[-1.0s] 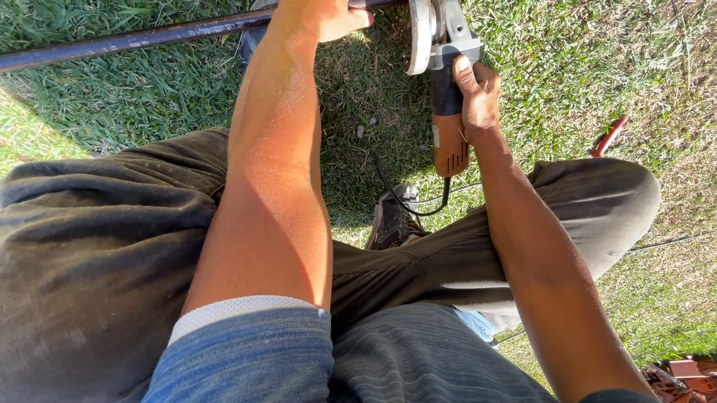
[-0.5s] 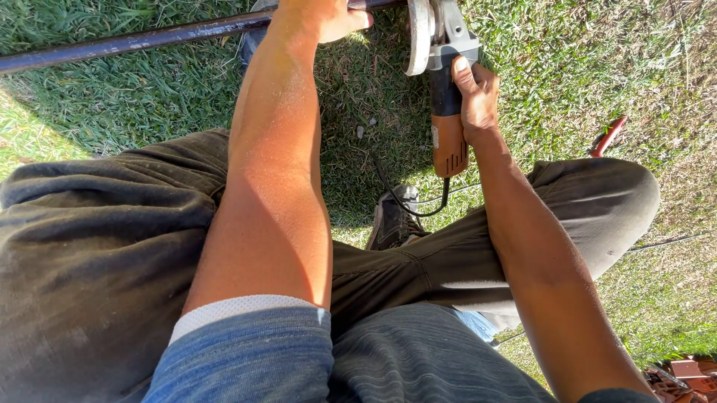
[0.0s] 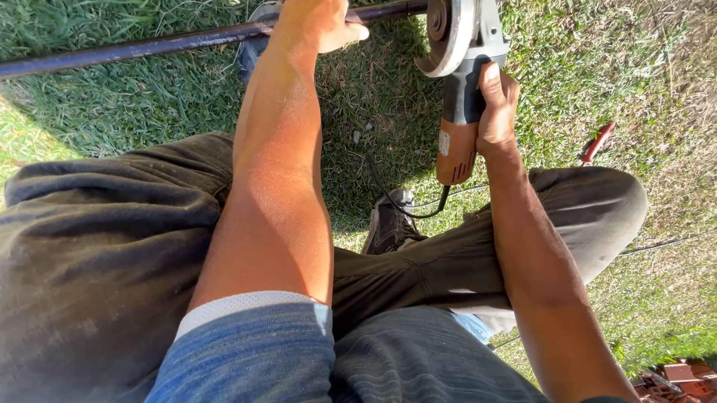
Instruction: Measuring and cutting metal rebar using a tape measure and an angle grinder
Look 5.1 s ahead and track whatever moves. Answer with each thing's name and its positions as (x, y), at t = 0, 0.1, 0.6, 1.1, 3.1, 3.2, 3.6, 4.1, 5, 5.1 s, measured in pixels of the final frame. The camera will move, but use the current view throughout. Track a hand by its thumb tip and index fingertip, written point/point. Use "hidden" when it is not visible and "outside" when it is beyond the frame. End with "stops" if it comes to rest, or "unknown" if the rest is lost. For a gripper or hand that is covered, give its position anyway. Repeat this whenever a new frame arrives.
orange and grey angle grinder: (466, 85) (467, 87) (457, 88) (450, 92) (450, 89) (451, 83) (452, 87) (456, 93) (448, 98) (448, 96)
right hand: (487, 66)/(471, 83) (489, 67)/(471, 82) (475, 70)/(460, 89) (466, 75)/(446, 80) (464, 71)/(454, 87) (468, 65)/(449, 73) (466, 70)/(455, 83) (470, 78)/(454, 84) (464, 84)/(447, 88) (464, 84)/(456, 86)

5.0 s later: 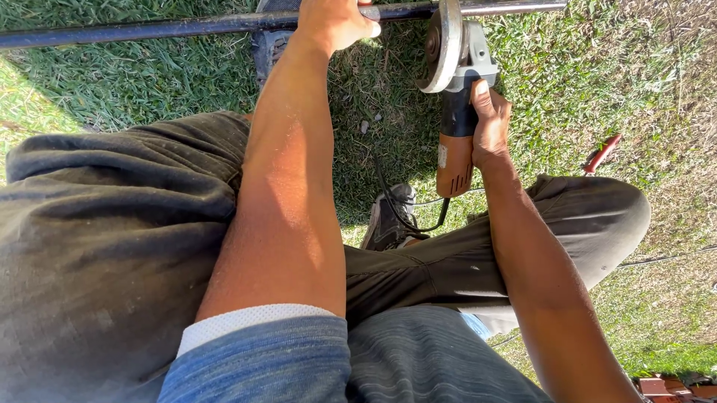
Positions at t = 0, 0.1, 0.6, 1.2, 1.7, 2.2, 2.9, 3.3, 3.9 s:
orange and grey angle grinder: (459, 96) (458, 95) (458, 92) (460, 87) (467, 87) (481, 79) (679, 69) (603, 104) (542, 131)
long dark metal pipe: (224, 25) (224, 25) (224, 24) (221, 28) (218, 27) (211, 18) outside outside outside
left hand: (374, 30)/(365, 12) (374, 29)/(363, 14) (376, 30)/(364, 11) (379, 34)/(370, 7) (377, 35)/(371, 4) (365, 29)/(363, 5) outside outside outside
right hand: (478, 84)/(458, 87) (477, 84)/(467, 86) (475, 79)/(463, 97) (479, 72)/(462, 86) (487, 73)/(466, 85) (514, 66)/(499, 77) outside/(679, 13) unknown

